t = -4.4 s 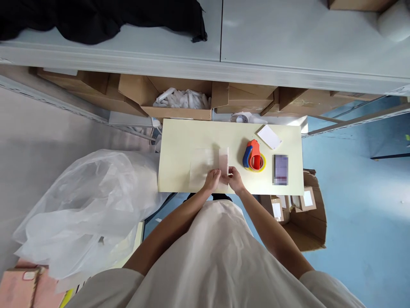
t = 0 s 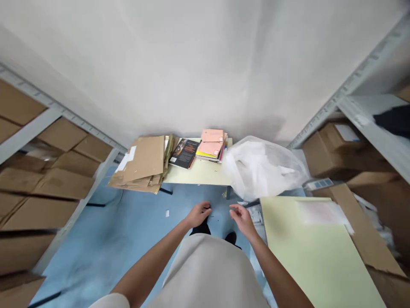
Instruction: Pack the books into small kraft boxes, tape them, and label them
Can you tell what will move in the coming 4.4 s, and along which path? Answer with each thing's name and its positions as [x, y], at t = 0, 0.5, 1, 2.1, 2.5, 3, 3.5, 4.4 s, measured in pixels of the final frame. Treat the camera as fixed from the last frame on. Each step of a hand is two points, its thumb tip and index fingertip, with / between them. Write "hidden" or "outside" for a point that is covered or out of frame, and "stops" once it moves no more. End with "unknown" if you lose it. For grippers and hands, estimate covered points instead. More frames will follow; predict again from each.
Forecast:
small kraft cardboard box: [145, 158] [145, 158] [145, 160] [173, 181] [219, 224] [293, 277] [326, 284] [338, 272]
left hand: [212, 211]/[211, 205] [134, 183]/[131, 183] [122, 176]/[120, 178] [147, 163]/[152, 156] [207, 223]/[220, 221] [292, 270]/[291, 268] [334, 275]/[329, 275] [322, 236]/[337, 221]
right hand: [231, 211]/[230, 208] [167, 183]/[167, 179] [156, 172]/[159, 165] [192, 192]/[194, 190] [245, 275]/[246, 267] outside outside outside

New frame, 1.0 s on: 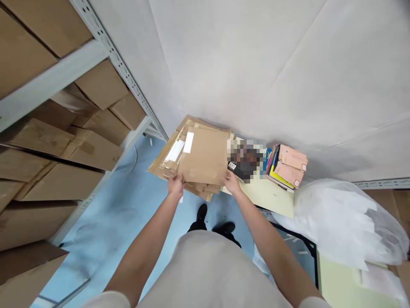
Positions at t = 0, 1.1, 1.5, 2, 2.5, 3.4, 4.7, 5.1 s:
small kraft cardboard box: [204, 157] [272, 219] [343, 306] outside outside outside outside outside
left hand: [182, 173]/[180, 175] [255, 191]/[257, 180] [337, 306]/outside outside outside outside outside outside
right hand: [221, 179]/[223, 170] [325, 261]/[318, 253] outside outside outside outside outside outside

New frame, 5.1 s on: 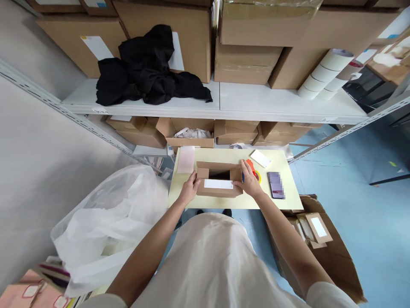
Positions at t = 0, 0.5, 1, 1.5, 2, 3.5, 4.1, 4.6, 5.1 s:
orange and blue tape dispenser: [251, 170] [251, 170] [251, 170] [249, 173] [248, 169] [232, 175] [228, 177] stops
left hand: [199, 181]/[196, 170] [200, 182]/[196, 170] [212, 188]/[211, 174] [221, 188]/[221, 175] [221, 187]/[220, 176] [207, 171]/[206, 176] [197, 178]/[198, 182] [199, 183]/[194, 172] [208, 194]/[210, 164]
right hand: [234, 182]/[241, 161] [234, 184]/[235, 172] [229, 182]/[236, 167] [248, 174]/[248, 174] [251, 169]/[251, 171] [232, 168]/[240, 176] [225, 170]/[238, 177] [225, 170]/[237, 177] [228, 170]/[242, 177]

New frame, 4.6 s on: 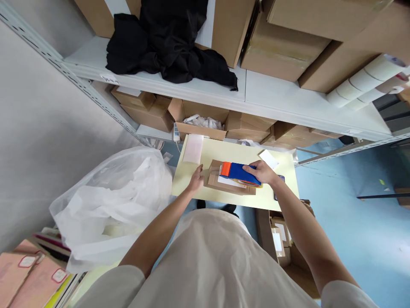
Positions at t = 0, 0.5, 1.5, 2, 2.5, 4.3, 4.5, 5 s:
small kraft cardboard box: [231, 180] [236, 178] [237, 172] [238, 172] [234, 173] [230, 176] [230, 176] [232, 173]
orange and blue tape dispenser: [240, 173] [244, 174] [269, 178] [270, 181] [264, 176] [264, 181] stops
left hand: [208, 175]/[203, 163] [216, 188]/[223, 157] [253, 191]/[254, 165] [254, 191]/[259, 179] [254, 192]/[258, 177] [211, 170]/[208, 165] [207, 189]/[204, 176] [217, 182]/[214, 173]
right hand: [243, 167]/[253, 176] [246, 167]/[258, 177] [274, 176]/[282, 180] [267, 176]/[272, 176] [266, 175]/[269, 180] [251, 173]/[249, 170] [252, 192]/[253, 180] [249, 185]/[250, 177]

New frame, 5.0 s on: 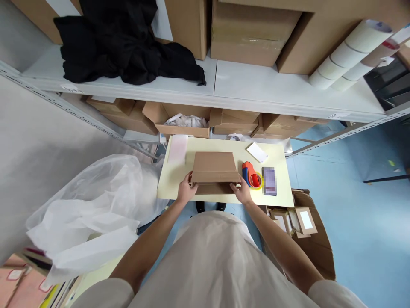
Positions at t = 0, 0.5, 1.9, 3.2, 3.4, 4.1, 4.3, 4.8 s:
small pink book in white foam wrap: [177, 149] [177, 149] [177, 149] [177, 146] [173, 146] [221, 162] [221, 168] [213, 166]
left hand: [198, 183]/[196, 174] [193, 165]/[188, 162] [208, 184]/[195, 161] [175, 158]/[172, 154] [165, 159]/[165, 153] [202, 161]/[211, 158] [203, 164]/[211, 161] [192, 165]/[180, 152]
right hand: [231, 184]/[234, 175] [244, 168]/[245, 163] [231, 187]/[235, 158] [224, 184]/[233, 157] [225, 183]/[233, 157] [224, 185]/[232, 158] [224, 186]/[233, 158] [228, 180]/[240, 157]

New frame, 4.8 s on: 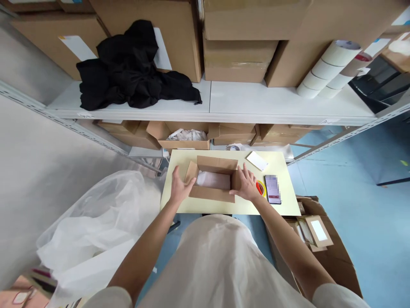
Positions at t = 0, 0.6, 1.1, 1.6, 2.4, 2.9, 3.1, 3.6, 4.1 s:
orange and blue tape dispenser: [259, 187] [259, 187] [259, 187] [259, 187] [259, 187] [252, 183] [249, 176] [224, 173] [226, 173]
left hand: [193, 177]/[181, 165] [195, 200]/[201, 182] [198, 181]/[191, 170] [200, 181]/[190, 171] [213, 187]/[212, 170] [214, 188]/[213, 171] [214, 190]/[213, 173] [213, 194]/[212, 179] [208, 170]/[211, 173]
right hand: [229, 190]/[239, 166] [235, 200]/[229, 182] [230, 179]/[238, 162] [227, 178]/[223, 170] [227, 181]/[231, 168] [244, 190]/[247, 188] [251, 181]/[252, 183] [224, 166]/[234, 173] [225, 168]/[235, 173]

